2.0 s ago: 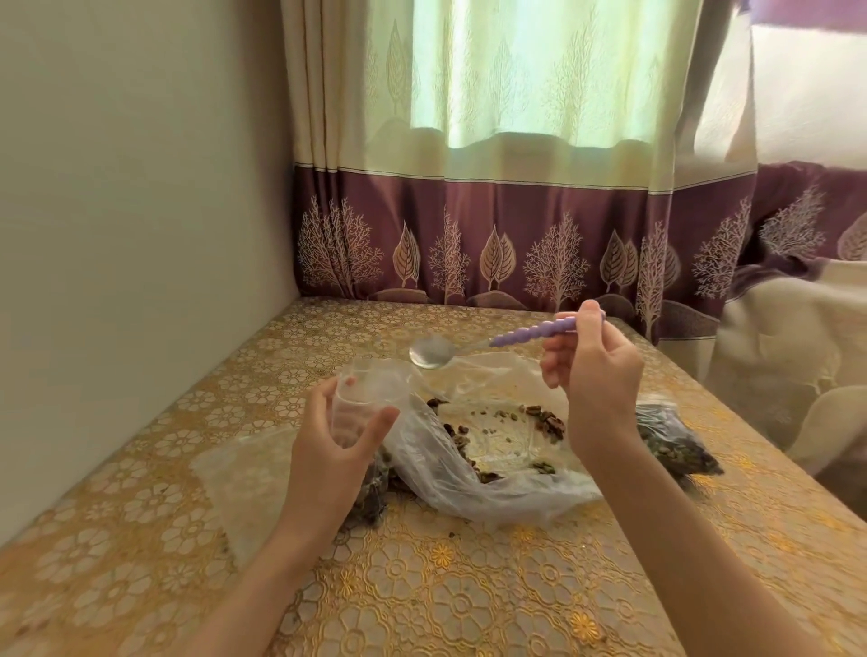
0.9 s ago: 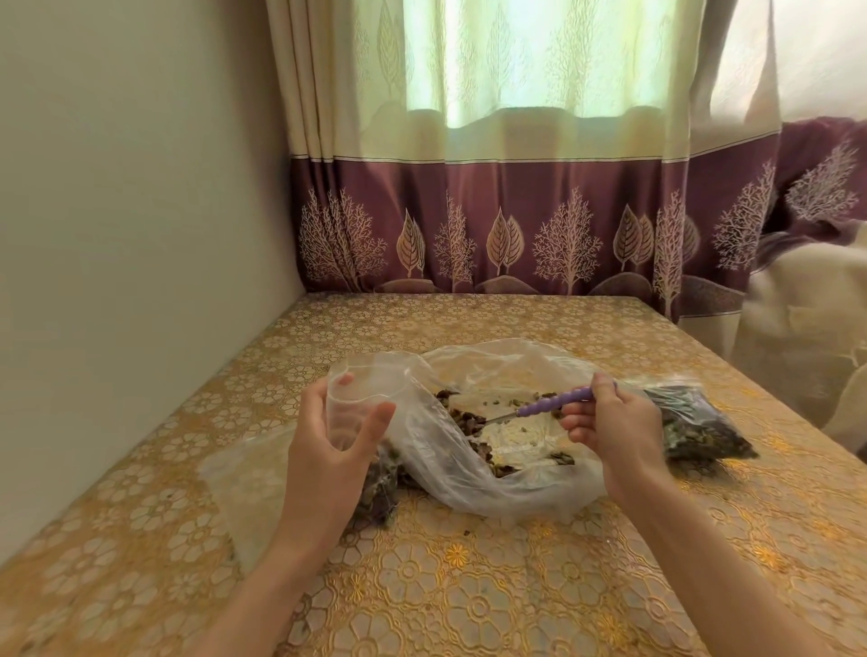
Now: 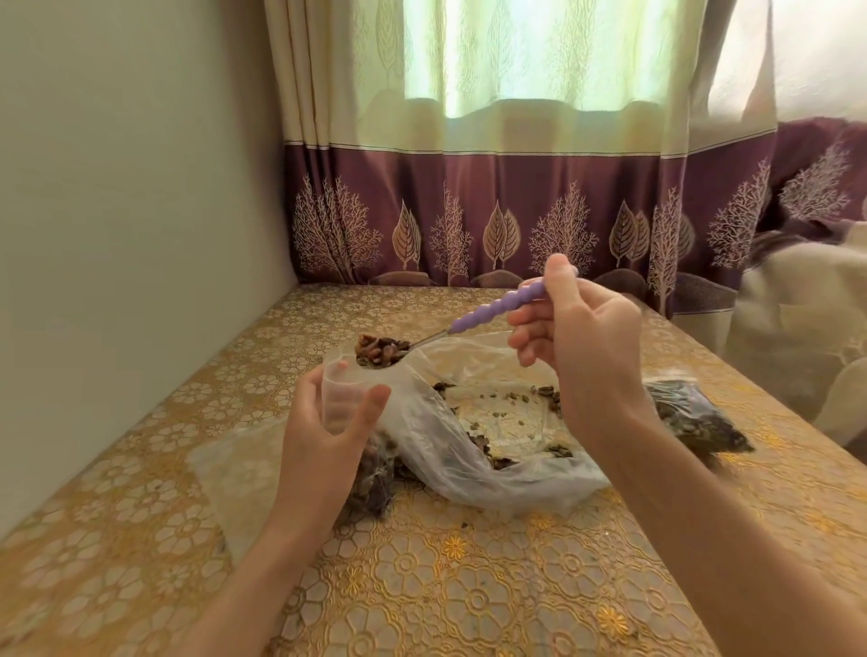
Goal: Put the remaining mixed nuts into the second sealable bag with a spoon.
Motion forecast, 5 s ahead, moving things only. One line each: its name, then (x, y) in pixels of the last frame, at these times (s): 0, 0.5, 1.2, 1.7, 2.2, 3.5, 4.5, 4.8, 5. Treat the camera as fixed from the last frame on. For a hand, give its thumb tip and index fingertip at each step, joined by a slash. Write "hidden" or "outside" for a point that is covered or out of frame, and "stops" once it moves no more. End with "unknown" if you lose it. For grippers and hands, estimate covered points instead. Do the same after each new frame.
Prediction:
metal spoon with purple handle: (463, 324) (471, 316) (552, 403) (541, 427) (550, 387) (503, 320) (501, 401) (516, 391) (526, 357)
left hand: (385, 389)/(348, 351) (392, 399)/(349, 357) (389, 398)/(351, 363) (390, 400)/(355, 361) (392, 400)/(354, 361) (388, 393)/(349, 358) (406, 404)/(370, 362) stops
right hand: (554, 256)/(513, 301) (564, 275)/(523, 304) (621, 356)/(591, 383) (607, 375)/(577, 407) (631, 346)/(598, 373) (596, 288)/(553, 314) (565, 367)/(532, 395) (594, 363)/(558, 386) (616, 329)/(576, 350)

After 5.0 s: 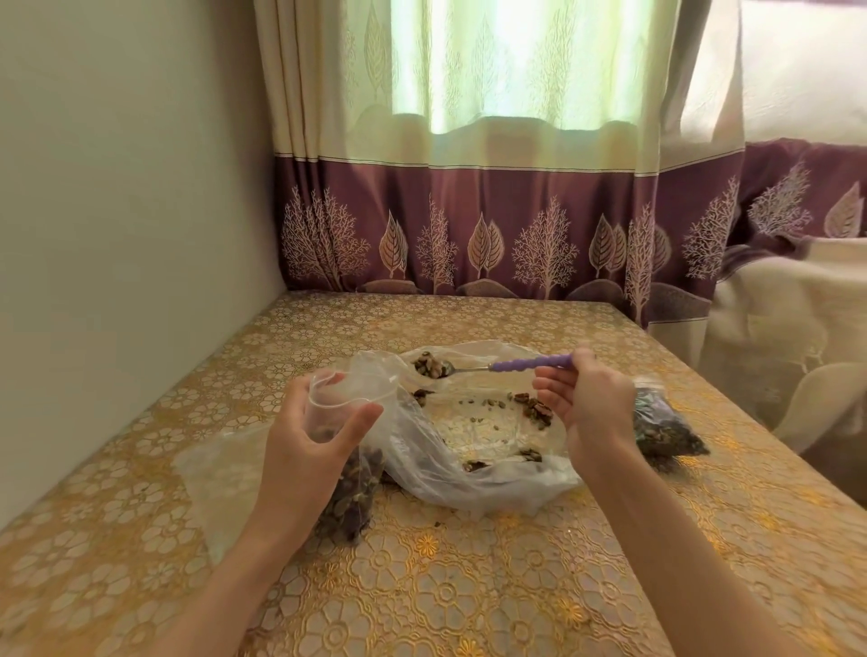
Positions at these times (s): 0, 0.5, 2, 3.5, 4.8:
metal spoon with purple handle: (499, 366) (428, 340) (469, 387) (430, 345) (474, 410)
right hand: (580, 340)/(543, 360) (514, 286)/(474, 324) (510, 369)/(480, 388) (515, 302)/(479, 331) (526, 371)/(504, 399)

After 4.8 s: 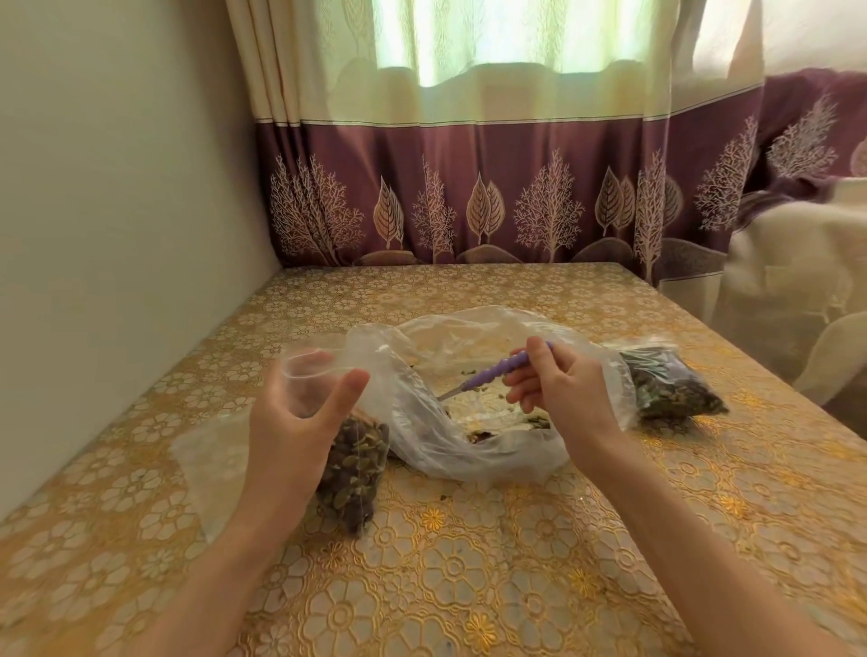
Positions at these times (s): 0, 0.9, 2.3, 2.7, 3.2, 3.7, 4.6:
metal spoon with purple handle: (477, 379) (511, 324) (523, 368) (509, 382) (510, 389) (497, 399) (512, 334)
left hand: (366, 379)/(338, 349) (395, 403)/(360, 357) (383, 400)/(351, 361) (382, 398)/(357, 365) (383, 398)/(361, 369) (384, 399)/(355, 358) (387, 395)/(363, 369)
right hand: (530, 335)/(508, 366) (596, 285)/(556, 313) (583, 316)/(555, 346) (570, 329)/(542, 362) (571, 331)/(545, 365) (559, 341)/(533, 375) (597, 300)/(556, 324)

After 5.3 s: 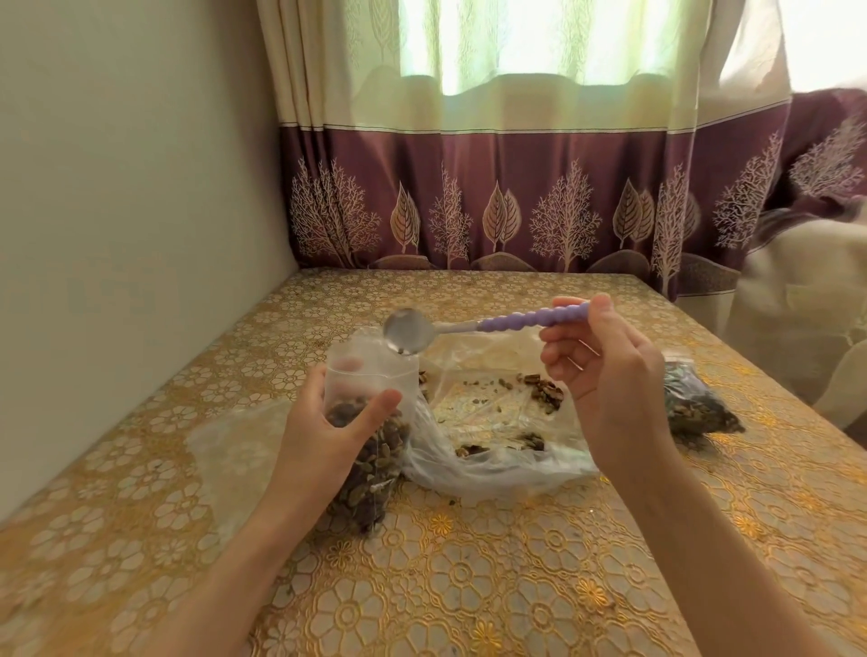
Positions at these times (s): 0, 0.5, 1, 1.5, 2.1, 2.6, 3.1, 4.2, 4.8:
metal spoon with purple handle: (490, 324) (554, 389) (527, 415) (531, 407) (493, 302) (468, 288) (487, 366) (489, 365) (443, 310)
left hand: (400, 397)/(378, 372) (393, 394)/(373, 373) (392, 395)/(379, 382) (392, 397)/(376, 375) (397, 399)/(374, 367) (385, 389)/(362, 369) (383, 387)/(359, 363) (381, 385)/(361, 366) (382, 386)/(363, 377)
right hand: (589, 294)/(546, 312) (626, 323)/(591, 349) (588, 347)/(563, 383) (603, 353)/(576, 381) (585, 237)/(550, 273) (569, 223)/(524, 261) (535, 333)/(509, 360) (555, 346)/(523, 363) (540, 262)/(496, 296)

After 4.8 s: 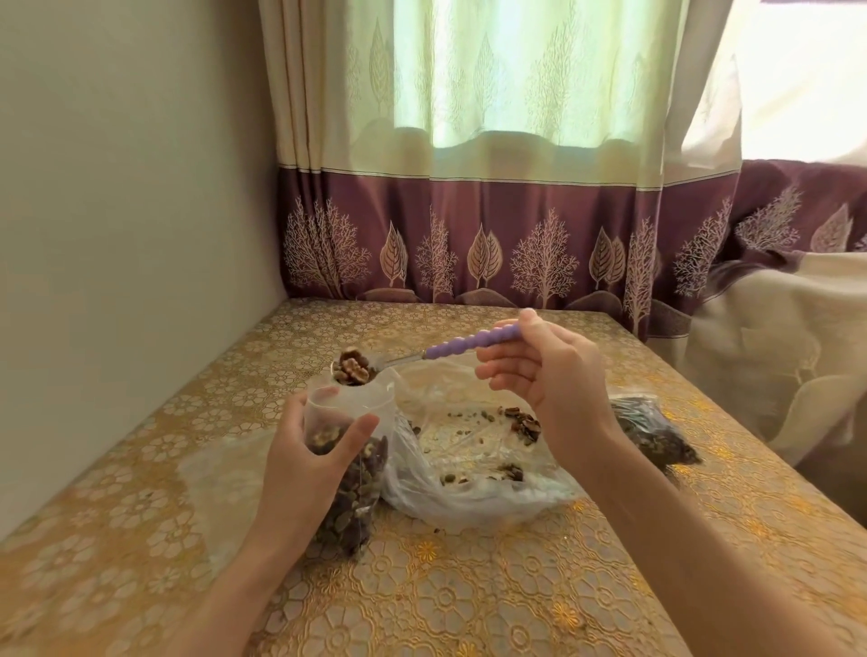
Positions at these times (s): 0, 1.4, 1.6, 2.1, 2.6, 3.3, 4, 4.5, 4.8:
metal spoon with purple handle: (433, 351) (458, 419) (452, 424) (469, 417) (478, 351) (441, 343) (487, 416) (460, 433) (455, 434)
left hand: (377, 419)/(357, 409) (375, 418)/(351, 394) (375, 420)/(345, 387) (375, 419)/(345, 383) (376, 418)/(349, 395) (377, 422)/(346, 389) stops
right hand: (519, 311)/(481, 340) (512, 390)/(490, 409) (506, 394)/(480, 420) (528, 399)/(502, 414) (558, 326)/(525, 345) (524, 315)/(489, 331) (540, 386)/(518, 403) (516, 400)/(489, 426) (508, 408)/(483, 430)

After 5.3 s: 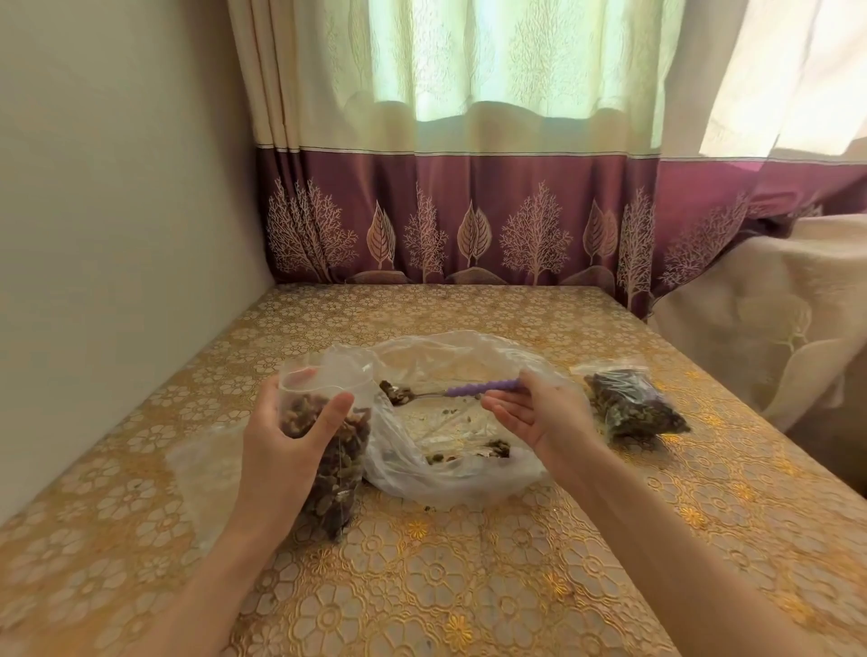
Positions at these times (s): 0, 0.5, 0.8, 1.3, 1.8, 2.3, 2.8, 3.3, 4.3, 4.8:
metal spoon with purple handle: (457, 392) (427, 331) (396, 335) (466, 376) (442, 395) (503, 398) (471, 427) (490, 418) (402, 323) (466, 335)
right hand: (513, 375)/(487, 391) (513, 291)/(480, 319) (478, 302)/(447, 315) (515, 346)/(486, 368) (492, 366)/(470, 382) (552, 342)/(534, 372) (521, 371)/(504, 405) (550, 374)/(527, 398) (480, 270)/(450, 300) (552, 298)/(518, 320)

